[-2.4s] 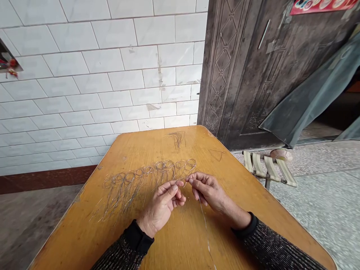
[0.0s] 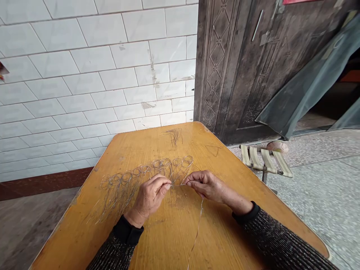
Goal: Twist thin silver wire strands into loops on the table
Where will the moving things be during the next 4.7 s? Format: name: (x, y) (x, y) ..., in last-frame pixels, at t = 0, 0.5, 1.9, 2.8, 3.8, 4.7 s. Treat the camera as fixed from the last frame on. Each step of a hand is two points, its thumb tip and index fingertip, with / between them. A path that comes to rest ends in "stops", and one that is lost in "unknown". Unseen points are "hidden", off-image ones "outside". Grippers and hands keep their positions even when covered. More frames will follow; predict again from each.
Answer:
thin silver wire strand: (202, 204) (192, 208) (193, 214) (199, 241) (196, 221) (190, 218)
left hand: (169, 186)/(172, 186) (168, 187)/(170, 190) (168, 187)/(173, 181) (172, 189)/(174, 194) (176, 191)/(179, 198) (167, 182)/(170, 187)
right hand: (187, 184)/(186, 189) (184, 193)/(181, 190) (181, 193)/(181, 197) (181, 202)/(182, 204) (179, 200)/(183, 205) (176, 194)/(174, 203)

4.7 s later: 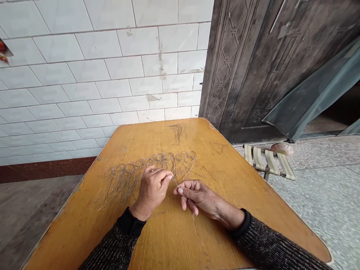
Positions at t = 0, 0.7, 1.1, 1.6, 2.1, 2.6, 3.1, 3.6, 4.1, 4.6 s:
thin silver wire strand: (191, 211) (195, 198) (198, 203) (202, 206) (203, 202) (204, 204) (204, 198) (206, 205) (206, 204) (200, 199)
left hand: (169, 175)/(173, 180) (167, 172)/(172, 177) (178, 187)/(181, 188) (173, 187)/(180, 187) (169, 181)/(174, 184) (165, 177)/(169, 179) (170, 179)/(172, 174) (172, 184)/(176, 189) (165, 182)/(165, 190) (178, 181)/(179, 185)
right hand: (178, 188)/(175, 196) (183, 180)/(179, 186) (182, 179)/(185, 187) (182, 182)/(184, 189) (185, 178)/(187, 184) (185, 178)/(186, 183) (188, 173)/(191, 180) (184, 182)/(186, 188) (185, 181)/(186, 187) (192, 165)/(193, 174)

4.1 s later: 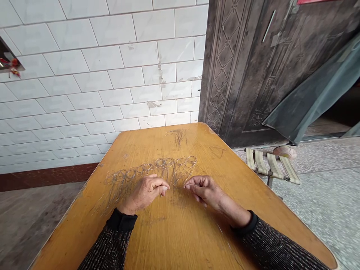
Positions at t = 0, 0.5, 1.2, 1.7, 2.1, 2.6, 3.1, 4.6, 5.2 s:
thin silver wire strand: (207, 209) (201, 204) (198, 199) (204, 198) (204, 199) (205, 196) (205, 197) (195, 214) (188, 211)
left hand: (166, 187)/(167, 196) (178, 186)/(180, 190) (203, 209)/(201, 220) (208, 223)/(203, 235) (208, 229)/(203, 239) (205, 232)/(203, 242) (207, 228)/(203, 240) (160, 178)/(169, 171) (152, 173)/(160, 166)
right hand: (185, 186)/(187, 192) (192, 170)/(193, 179) (192, 172)/(190, 178) (197, 167)/(196, 174) (197, 168)/(197, 176) (199, 167)/(198, 174) (196, 166)/(194, 172) (182, 188)/(178, 195) (178, 197)/(176, 198)

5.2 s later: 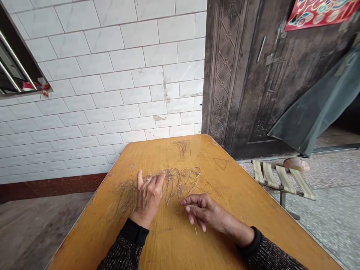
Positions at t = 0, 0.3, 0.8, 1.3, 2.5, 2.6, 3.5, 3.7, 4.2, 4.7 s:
thin silver wire strand: (194, 221) (195, 208) (189, 152) (189, 152) hidden hidden hidden hidden hidden hidden
thin silver wire strand: hidden hidden hidden hidden (189, 193) (189, 193) (191, 189) (191, 190) (183, 212) (190, 218)
left hand: (159, 183)/(166, 175) (160, 179)/(166, 169) (187, 210)/(190, 207) (186, 204)/(188, 209) (171, 198)/(178, 201) (172, 199)/(179, 202) (168, 196)/(176, 197) (169, 195)/(177, 195) (166, 186)/(170, 186) (165, 187)/(170, 188)
right hand: (184, 206)/(182, 208) (189, 196)/(190, 204) (189, 148)/(188, 150) (187, 147)/(188, 148) (189, 184)/(192, 187) (188, 185)/(191, 188) (188, 177)/(190, 184) (186, 177)/(190, 184) (177, 201)/(178, 204) (180, 209)/(179, 209)

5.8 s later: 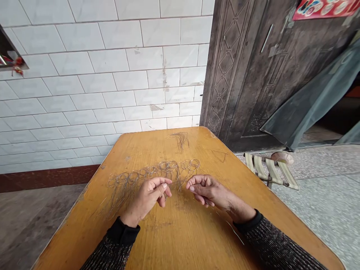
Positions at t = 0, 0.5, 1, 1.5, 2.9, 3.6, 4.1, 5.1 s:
thin silver wire strand: (214, 209) (211, 217) (201, 220) (195, 220) (200, 205) (212, 210) (210, 205) (221, 198)
left hand: (168, 185)/(171, 184) (175, 189)/(180, 186) (173, 191)/(181, 189) (172, 192)/(180, 191) (170, 187)/(170, 199) (176, 189)/(180, 186) (175, 189)/(177, 192) (165, 184)/(165, 192)
right hand: (190, 188)/(188, 190) (184, 196)/(183, 200) (182, 196)/(184, 201) (182, 193)/(181, 198) (191, 177)/(185, 182) (192, 178)/(187, 187) (194, 178)/(187, 184) (200, 173)/(192, 180)

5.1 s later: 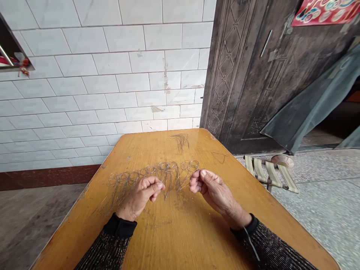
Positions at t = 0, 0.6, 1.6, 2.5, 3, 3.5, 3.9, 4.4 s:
thin silver wire strand: (219, 198) (214, 219) (168, 196) (193, 217) (196, 215) (202, 202) (193, 181) (190, 180)
left hand: (165, 183)/(164, 191) (183, 195)/(184, 205) (185, 194)/(188, 207) (176, 194)/(181, 197) (175, 193)/(180, 193) (168, 187)/(171, 191) (169, 185)/(168, 193) (157, 173)/(159, 179)
right hand: (199, 173)/(192, 180) (187, 186)/(177, 191) (185, 188)/(174, 187) (181, 190)/(185, 196) (183, 186)/(187, 194) (188, 180)/(193, 187) (190, 178)/(194, 186) (192, 176)/(196, 184)

